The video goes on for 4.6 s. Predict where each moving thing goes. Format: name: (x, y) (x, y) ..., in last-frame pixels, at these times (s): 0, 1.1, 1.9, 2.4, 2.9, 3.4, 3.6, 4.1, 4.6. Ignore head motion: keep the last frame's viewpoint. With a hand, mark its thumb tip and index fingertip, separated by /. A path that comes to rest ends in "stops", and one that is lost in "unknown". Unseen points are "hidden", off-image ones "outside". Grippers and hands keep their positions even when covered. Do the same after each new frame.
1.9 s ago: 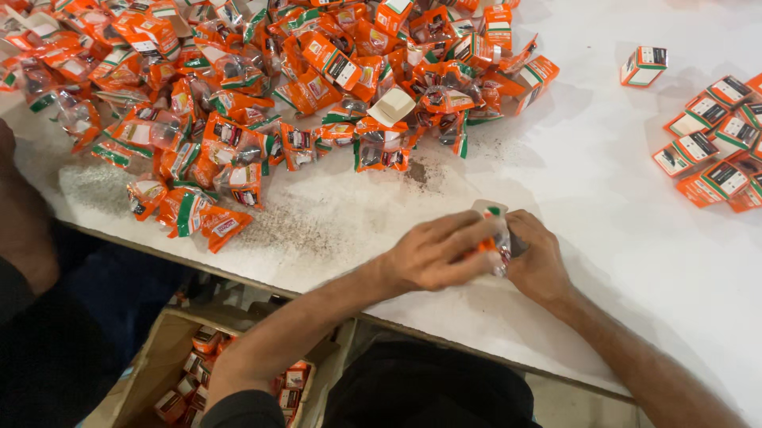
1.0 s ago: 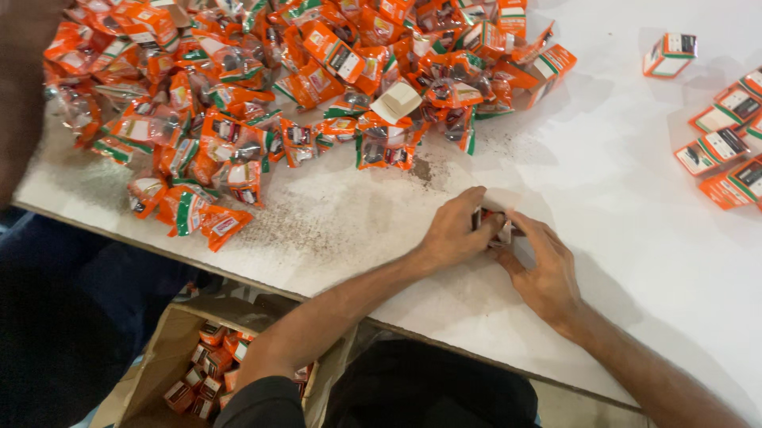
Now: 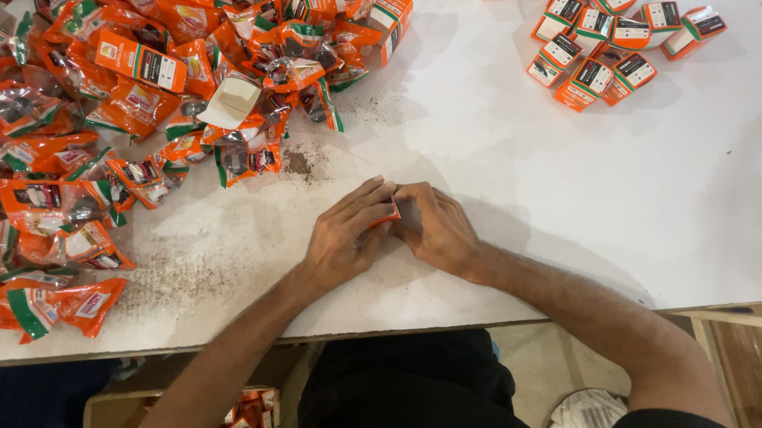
small orange carton: (388, 213) (503, 55) stops
small orange carton: (231, 102) (376, 213) (387, 209) (384, 211) (381, 202) (377, 204) (377, 204) (379, 214) (385, 217)
orange and clear plastic packet: (248, 159) (248, 159) (348, 226) (371, 212) (380, 202) (380, 207) (376, 203) hidden hidden
left hand: (383, 224)/(387, 206) (316, 189)/(332, 173) (367, 228)/(335, 209) (370, 224)/(350, 217) (382, 214)/(384, 201) (380, 193)/(369, 193) (365, 210)/(374, 199) (375, 216)/(380, 194) (379, 239)/(378, 225)
right hand: (394, 228)/(404, 192) (376, 237)/(382, 164) (387, 239)/(390, 167) (392, 236)/(393, 175) (393, 238)/(389, 186) (388, 237)/(394, 182) (391, 238)/(383, 198) (396, 235)/(395, 207) (395, 233)/(396, 202)

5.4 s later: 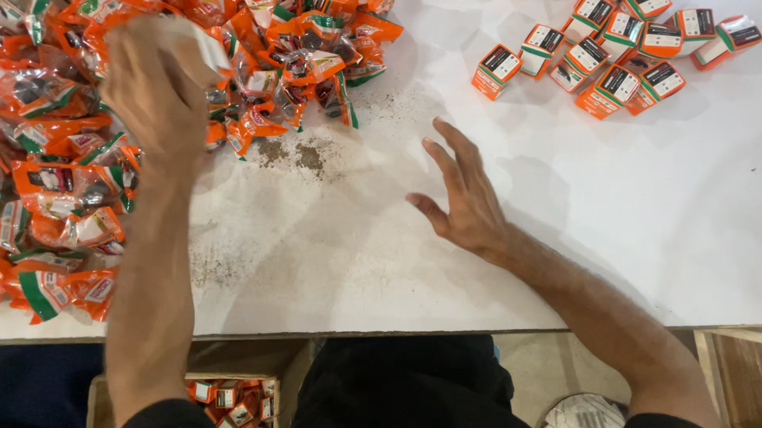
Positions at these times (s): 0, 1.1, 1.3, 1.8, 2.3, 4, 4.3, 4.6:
small orange carton: (196, 50) (395, 192) (392, 190) (379, 189) (381, 192) (555, 71) stops
small orange carton: hidden hidden hidden hidden hidden hidden outside (446, 144)
orange and clear plastic packet: (255, 126) (397, 208) (397, 197) (378, 192) hidden hidden hidden hidden
left hand: (191, 63)/(186, 46) (378, 211)/(389, 193) (385, 201)/(385, 185) (378, 190)/(379, 185) (384, 192)/(382, 181) unknown
right hand: (405, 202)/(427, 140) (415, 216)/(412, 155) (408, 218)/(409, 157) (405, 217)/(391, 177) (406, 219)/(394, 192) (455, 128)/(449, 91) (463, 114)/(500, 62) (428, 171)/(441, 127)

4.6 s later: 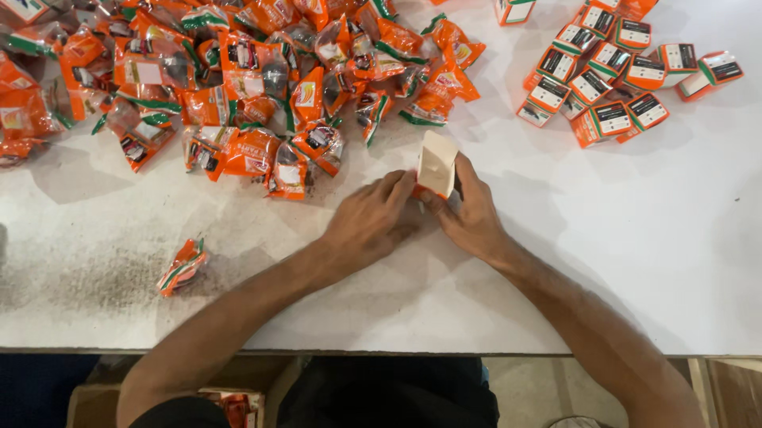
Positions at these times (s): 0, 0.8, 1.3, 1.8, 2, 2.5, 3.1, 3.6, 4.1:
small orange carton: (437, 166) (387, 217) (396, 223) (379, 214) (379, 212) (381, 218) (393, 219) (492, 119) (569, 101)
orange and clear plastic packet: (289, 170) (366, 240) (387, 227) (384, 221) (385, 217) hidden hidden hidden hidden
left hand: (409, 235)/(411, 174) (356, 240)/(352, 234) (387, 243)/(391, 223) (377, 214)/(363, 187) (379, 200)/(372, 199) (382, 208)/(380, 209) (385, 238)/(385, 226) (380, 197)/(383, 176) unknown
right hand: (419, 192)/(432, 149) (391, 247)/(397, 203) (395, 243)/(396, 200) (392, 246)/(401, 193) (388, 240)/(400, 199) (392, 239)/(392, 214) (394, 240)/(408, 209) (478, 147)/(490, 106) (473, 135)/(481, 90)

